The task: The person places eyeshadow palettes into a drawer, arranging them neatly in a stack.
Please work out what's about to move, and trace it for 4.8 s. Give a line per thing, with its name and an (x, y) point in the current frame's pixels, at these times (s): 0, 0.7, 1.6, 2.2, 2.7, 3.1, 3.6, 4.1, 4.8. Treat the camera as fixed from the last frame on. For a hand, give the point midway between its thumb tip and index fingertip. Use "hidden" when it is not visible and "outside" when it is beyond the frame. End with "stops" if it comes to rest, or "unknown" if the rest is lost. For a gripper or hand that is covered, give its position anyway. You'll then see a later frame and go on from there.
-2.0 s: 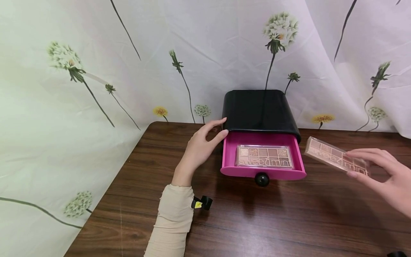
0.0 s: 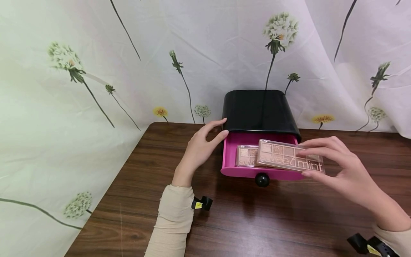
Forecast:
clear eyeshadow palette: (290, 157) (272, 155) (266, 153) stops
right hand: (292, 163) (275, 161) (266, 158) (279, 154) (274, 178) (264, 188) (256, 185) (254, 182) (255, 180)

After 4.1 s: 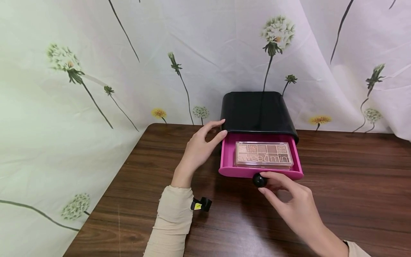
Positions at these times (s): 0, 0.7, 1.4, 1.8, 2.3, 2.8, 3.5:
clear eyeshadow palette: (263, 153) (264, 151) (263, 145) (263, 142) (262, 140) (262, 137) hidden
pink drawer with black knob: (261, 160) (261, 157) (260, 153) (259, 151) (259, 148) (259, 146) (258, 143)
right hand: (252, 183) (253, 180) (252, 171) (252, 167) (251, 162) (250, 155) (250, 149)

